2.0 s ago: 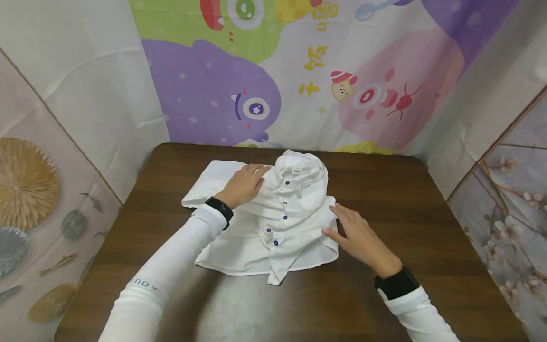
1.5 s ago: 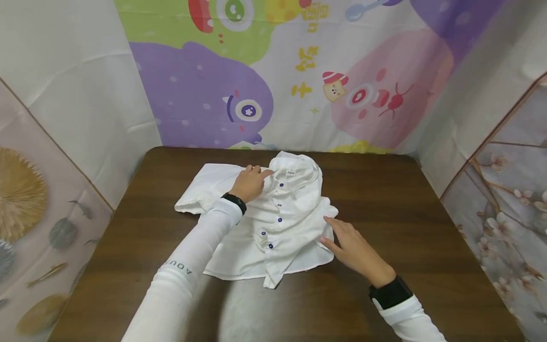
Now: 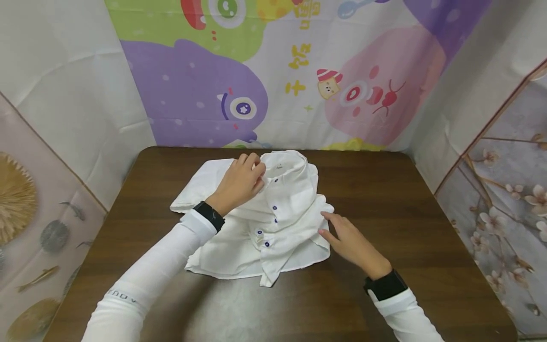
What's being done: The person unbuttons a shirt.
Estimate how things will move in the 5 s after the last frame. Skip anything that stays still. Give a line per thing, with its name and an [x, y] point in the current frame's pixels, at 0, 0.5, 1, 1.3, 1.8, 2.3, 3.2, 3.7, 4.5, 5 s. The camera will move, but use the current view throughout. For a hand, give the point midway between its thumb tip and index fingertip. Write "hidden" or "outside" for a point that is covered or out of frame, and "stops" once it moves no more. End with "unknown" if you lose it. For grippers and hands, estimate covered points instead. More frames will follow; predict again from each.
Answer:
left hand: [257, 175] [256, 195] [261, 215] [263, 222] [262, 225] [259, 221] [253, 211] [247, 191] [256, 191] [245, 177]
right hand: [315, 219] [298, 187] [286, 186] [287, 190] [286, 200] [286, 202] [292, 189] [293, 195] [283, 161] [291, 169]

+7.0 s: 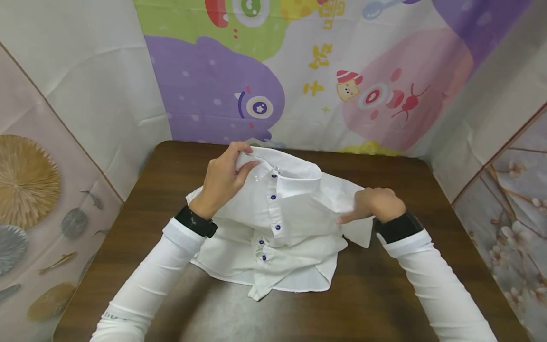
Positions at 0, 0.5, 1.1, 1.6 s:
white button-up shirt: [275, 218] [274, 220] [280, 216] [280, 204]
left hand: [253, 158] [257, 160] [235, 182] [225, 140]
right hand: [337, 210] [310, 183] [331, 170] [331, 145]

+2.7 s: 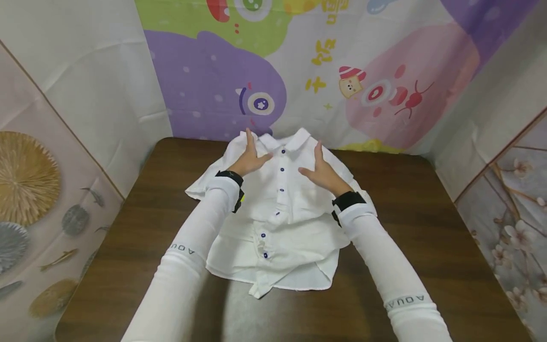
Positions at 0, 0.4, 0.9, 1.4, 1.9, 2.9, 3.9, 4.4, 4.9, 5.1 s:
white button-up shirt: [279, 209] [278, 213] [278, 213] [278, 214] [278, 213] [281, 213] [280, 215] [283, 215] [285, 230] [284, 232]
left hand: [259, 143] [255, 166] [221, 178] [212, 201] [216, 195] [209, 187] [219, 218] [214, 198] [213, 221] [211, 230]
right hand: [306, 155] [314, 170] [344, 195] [339, 215] [337, 210] [355, 208] [345, 235] [358, 219] [360, 233] [359, 241]

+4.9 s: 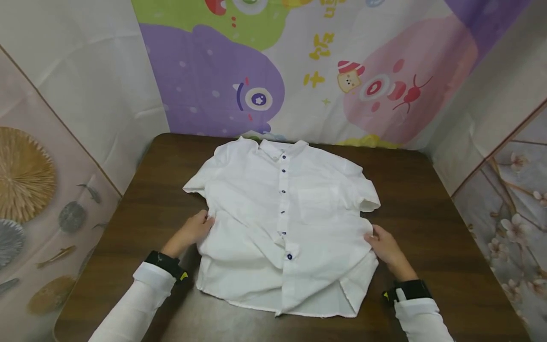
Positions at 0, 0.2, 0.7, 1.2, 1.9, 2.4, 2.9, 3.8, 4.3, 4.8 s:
left hand: [212, 217] [209, 226] [254, 238] [265, 235] [263, 246] [257, 277] [251, 273] [241, 280] [251, 271] [278, 249]
right hand: [359, 228] [358, 236] [325, 242] [307, 247] [311, 253] [329, 272] [339, 273] [380, 307] [354, 293] [349, 291]

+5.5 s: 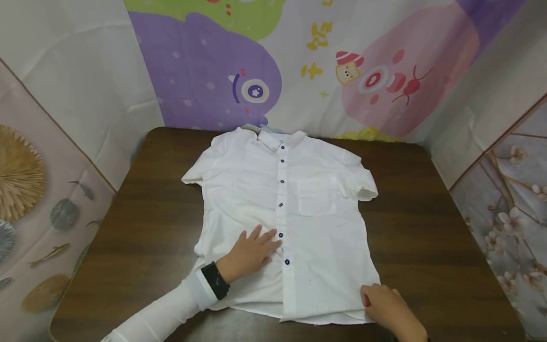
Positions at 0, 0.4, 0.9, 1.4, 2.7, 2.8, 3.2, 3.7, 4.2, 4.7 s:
white button-up shirt: [282, 225] [282, 225] [282, 224] [282, 224] [284, 222] [283, 221] [285, 218] stops
left hand: [274, 246] [272, 247] [274, 253] [275, 261] [284, 247] [285, 244] [290, 221] [292, 199] [291, 206] [290, 207]
right hand: [363, 301] [357, 278] [313, 256] [283, 268] [294, 253] [295, 249] [296, 225] [296, 202] stops

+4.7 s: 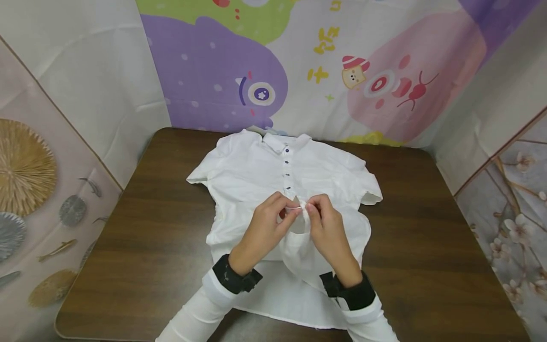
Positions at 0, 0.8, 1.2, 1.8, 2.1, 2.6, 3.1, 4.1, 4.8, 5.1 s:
left hand: [295, 209] [295, 211] [297, 215] [292, 216] [284, 220] [272, 230] [262, 239] [262, 255] [261, 254] [261, 250]
right hand: [303, 204] [301, 206] [303, 209] [308, 209] [310, 213] [306, 234] [306, 254] [299, 248] [278, 239] [281, 237]

